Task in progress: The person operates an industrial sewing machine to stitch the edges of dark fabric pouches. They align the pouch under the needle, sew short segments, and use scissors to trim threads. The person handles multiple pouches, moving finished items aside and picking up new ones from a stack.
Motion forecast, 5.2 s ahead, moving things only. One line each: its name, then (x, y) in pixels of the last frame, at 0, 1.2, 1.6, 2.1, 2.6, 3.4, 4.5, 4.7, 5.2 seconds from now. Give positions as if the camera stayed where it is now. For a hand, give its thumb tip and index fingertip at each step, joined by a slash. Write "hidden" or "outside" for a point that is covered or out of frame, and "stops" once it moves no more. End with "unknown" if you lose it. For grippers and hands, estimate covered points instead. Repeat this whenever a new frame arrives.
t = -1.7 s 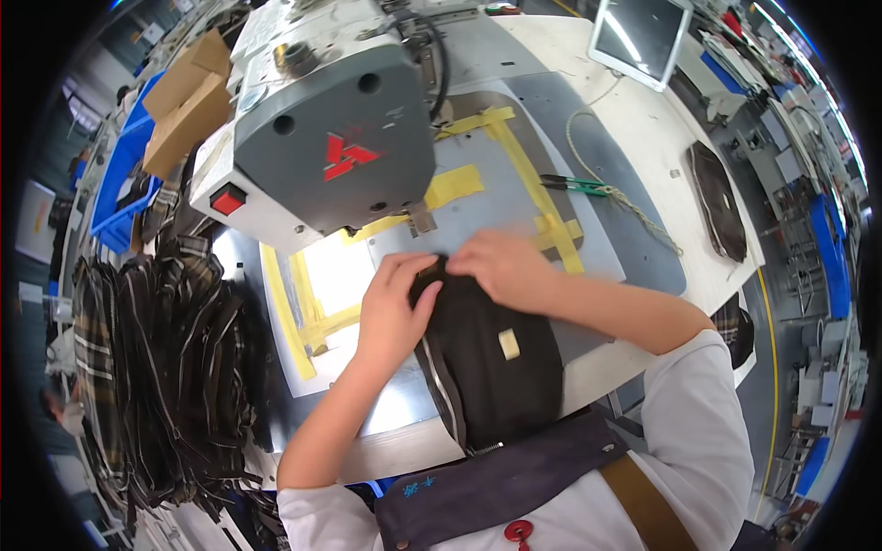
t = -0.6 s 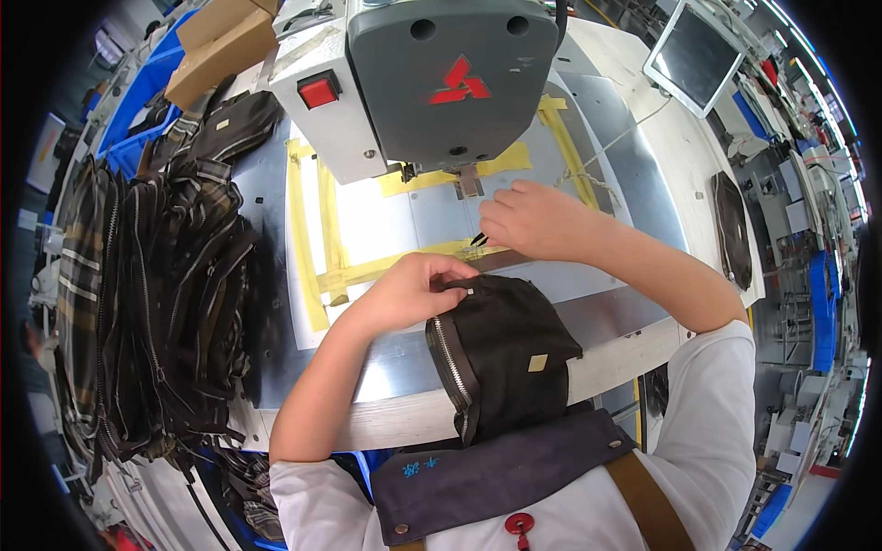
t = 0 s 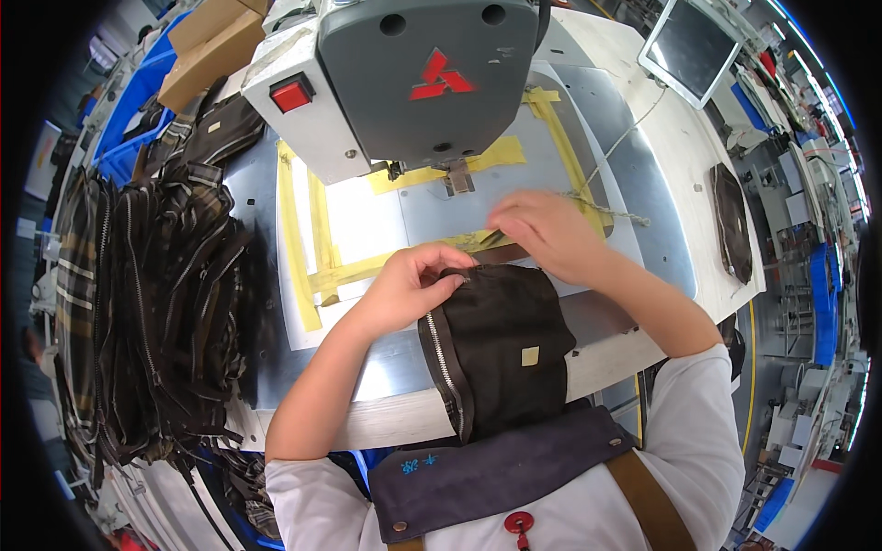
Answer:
dark zippered fabric pouch: (499, 347) (499, 344) (672, 239) (697, 226) stops
green thread snips: (493, 236) (530, 224) (530, 224) (515, 234) (630, 178) (635, 192) stops
dark zippered fabric pouch: hidden hidden hidden hidden (70, 302) (472, 433) (483, 303) (452, 319) (465, 336)
left hand: (458, 281)/(468, 266) (444, 281)/(447, 266) (470, 280)/(471, 244) (480, 290)/(490, 267) (84, 424)/(67, 389) (352, 394)/(380, 364) (436, 226)/(432, 224) (434, 232)/(427, 222) (436, 251)/(434, 238)
right hand: (498, 232)/(499, 228) (514, 291)/(504, 260) (709, 212)/(700, 202) (543, 224)/(528, 205) (645, 196)/(643, 179) (559, 341)/(562, 242) (477, 210)/(470, 217) (471, 234)/(468, 226) (460, 246)/(468, 234)

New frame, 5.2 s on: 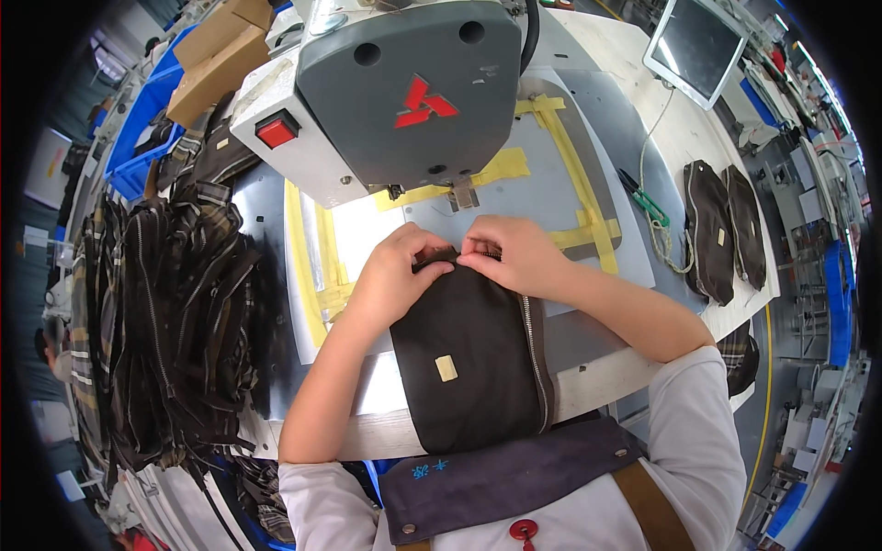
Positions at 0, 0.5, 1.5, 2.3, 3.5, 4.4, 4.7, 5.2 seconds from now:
dark zippered fabric pouch: (471, 351) (465, 346) (469, 350) (478, 345) (489, 344) (467, 344) stops
left hand: (442, 267)/(440, 253) (443, 259)/(443, 248) (460, 264)/(459, 262) (448, 261)/(444, 248) (464, 247)/(458, 240) (453, 256)/(448, 247) (445, 258)/(440, 250) (442, 254)/(438, 245)
right hand: (466, 262)/(473, 249) (466, 253)/(466, 247) (467, 244)/(473, 241) (472, 254)/(467, 242) (493, 229)/(497, 230) (465, 244)/(469, 245) (467, 245)/(469, 245) (473, 240)/(471, 229)

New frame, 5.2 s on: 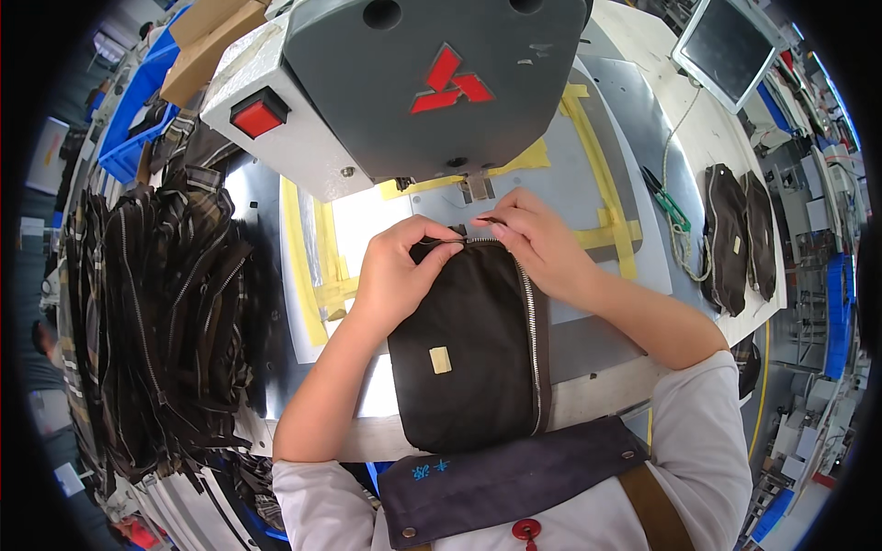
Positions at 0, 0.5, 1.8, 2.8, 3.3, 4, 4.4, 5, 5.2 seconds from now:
dark zippered fabric pouch: (470, 344) (476, 350) (478, 351) (475, 350) (483, 347) (485, 351) (484, 349) (492, 343) (490, 344)
left hand: (451, 248)/(447, 238) (461, 254)/(455, 244) (461, 254)/(458, 245) (460, 253)/(453, 247) (451, 244)/(444, 242) (457, 248)/(450, 242) (460, 244)/(456, 238) (455, 231)/(448, 227) (456, 232)/(448, 229)
right hand: (486, 236)/(485, 223) (483, 249)/(482, 237) (479, 244)/(480, 240) (483, 244)/(486, 242) (480, 248)/(484, 242) (478, 248)/(482, 239) (476, 240)/(477, 235) (484, 236)/(489, 225) (488, 235)/(492, 225)

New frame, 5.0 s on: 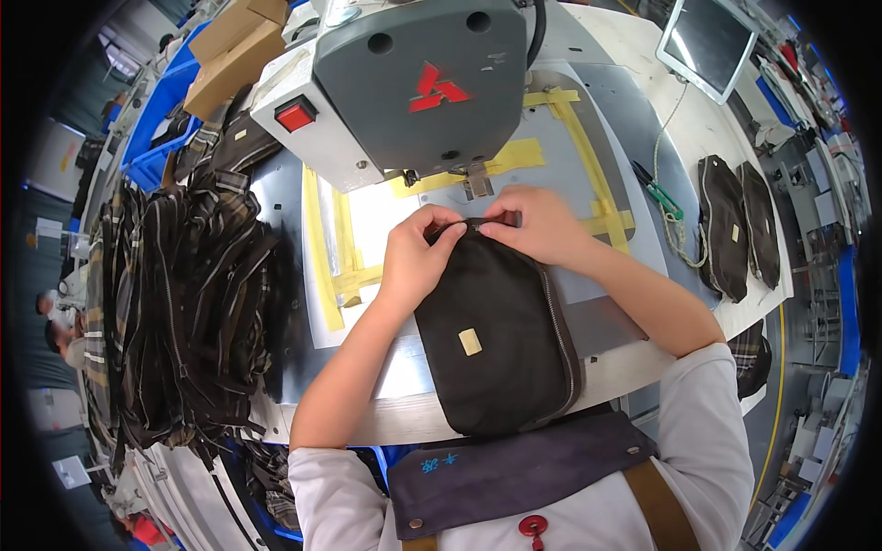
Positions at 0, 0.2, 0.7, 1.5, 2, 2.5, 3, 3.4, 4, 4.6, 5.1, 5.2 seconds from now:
dark zippered fabric pouch: (496, 331) (495, 331) (493, 317) (504, 292) (500, 296) (496, 297) (494, 299) (496, 296) (499, 295) (497, 295) (489, 299) (484, 300)
left hand: (460, 227)/(453, 223) (461, 228)/(454, 226) (461, 209)/(452, 206) (461, 191)/(456, 182) (461, 190)/(457, 181) (460, 189)/(454, 178) (461, 183)/(452, 175) (464, 225)/(464, 198) (471, 234)/(468, 198) (471, 234)/(470, 197) (462, 220)/(465, 198) (460, 216)/(465, 197)
right hand: (486, 230)/(491, 221) (490, 229)/(494, 221) (495, 206)/(500, 201) (493, 184)/(495, 178) (495, 191)/(484, 189) (496, 199)/(485, 192) (496, 209)/(477, 194) (492, 207)/(478, 192) (493, 186)/(501, 185) (495, 178)/(498, 177) (489, 197)/(499, 188) (487, 199)/(498, 191)

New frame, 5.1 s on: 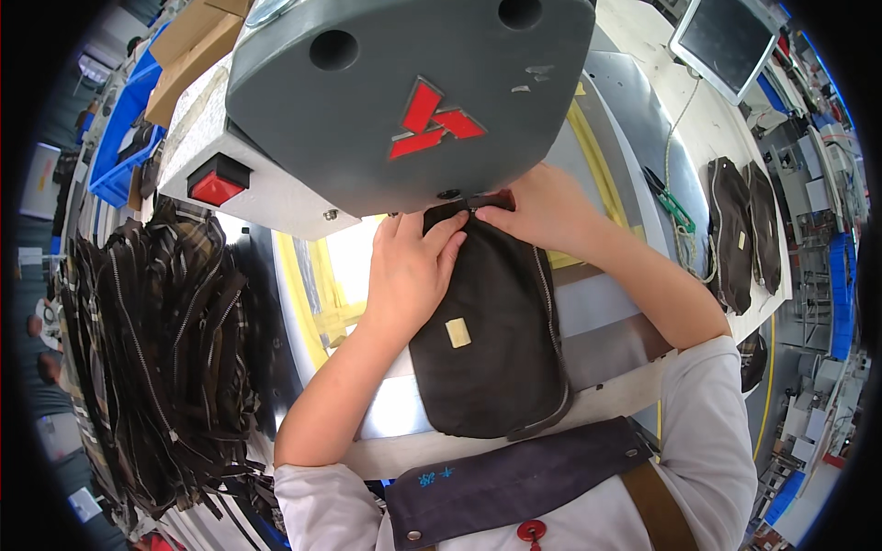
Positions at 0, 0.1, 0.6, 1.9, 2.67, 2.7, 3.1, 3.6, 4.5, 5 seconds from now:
dark zippered fabric pouch: (488, 326) (483, 327) (479, 345) (495, 353) stops
left hand: (455, 239)/(458, 215) (452, 234)/(457, 213) (449, 249)/(454, 228) (457, 265)/(453, 241) (459, 265)/(464, 254) (461, 264)/(466, 254) (459, 262)/(452, 252) (453, 254)/(447, 242) (454, 258)/(449, 249) (460, 259)/(456, 258)
right hand: (484, 210)/(495, 197) (482, 213)/(493, 200) (484, 241)/(485, 229) (490, 253)/(491, 238) (480, 237)/(482, 235) (478, 240)/(482, 237) (481, 253)/(489, 246) (485, 230)/(480, 222) (479, 256)/(478, 249) (479, 242)/(479, 240)

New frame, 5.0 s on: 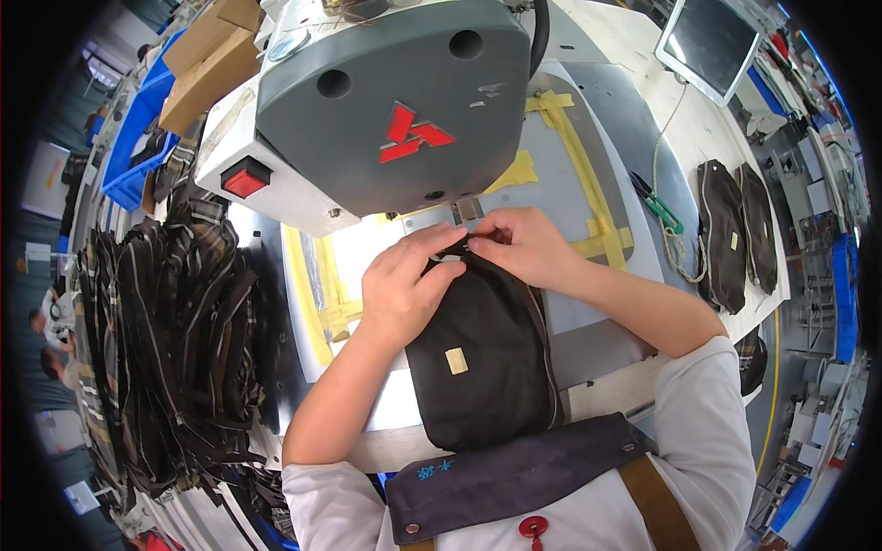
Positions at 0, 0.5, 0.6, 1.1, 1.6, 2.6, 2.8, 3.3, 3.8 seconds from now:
dark zippered fabric pouch: (484, 351) (483, 354) (481, 354) (482, 353) (484, 349) (498, 349) (499, 346) (500, 337) (495, 317)
left hand: (455, 260)/(451, 259) (454, 259)/(447, 252) (452, 258)/(446, 252) (451, 255)/(445, 253) (450, 248)/(445, 245) (456, 241)/(449, 242) (458, 240)/(448, 239) (458, 232)/(445, 229) (449, 211)/(444, 196)
right hand: (474, 246)/(474, 245) (468, 251)/(470, 247) (468, 250)/(471, 247) (470, 252)/(474, 248) (472, 252)/(477, 244) (478, 249)/(488, 239) (485, 240)/(491, 233) (484, 221)/(487, 205) (485, 200)/(477, 190)

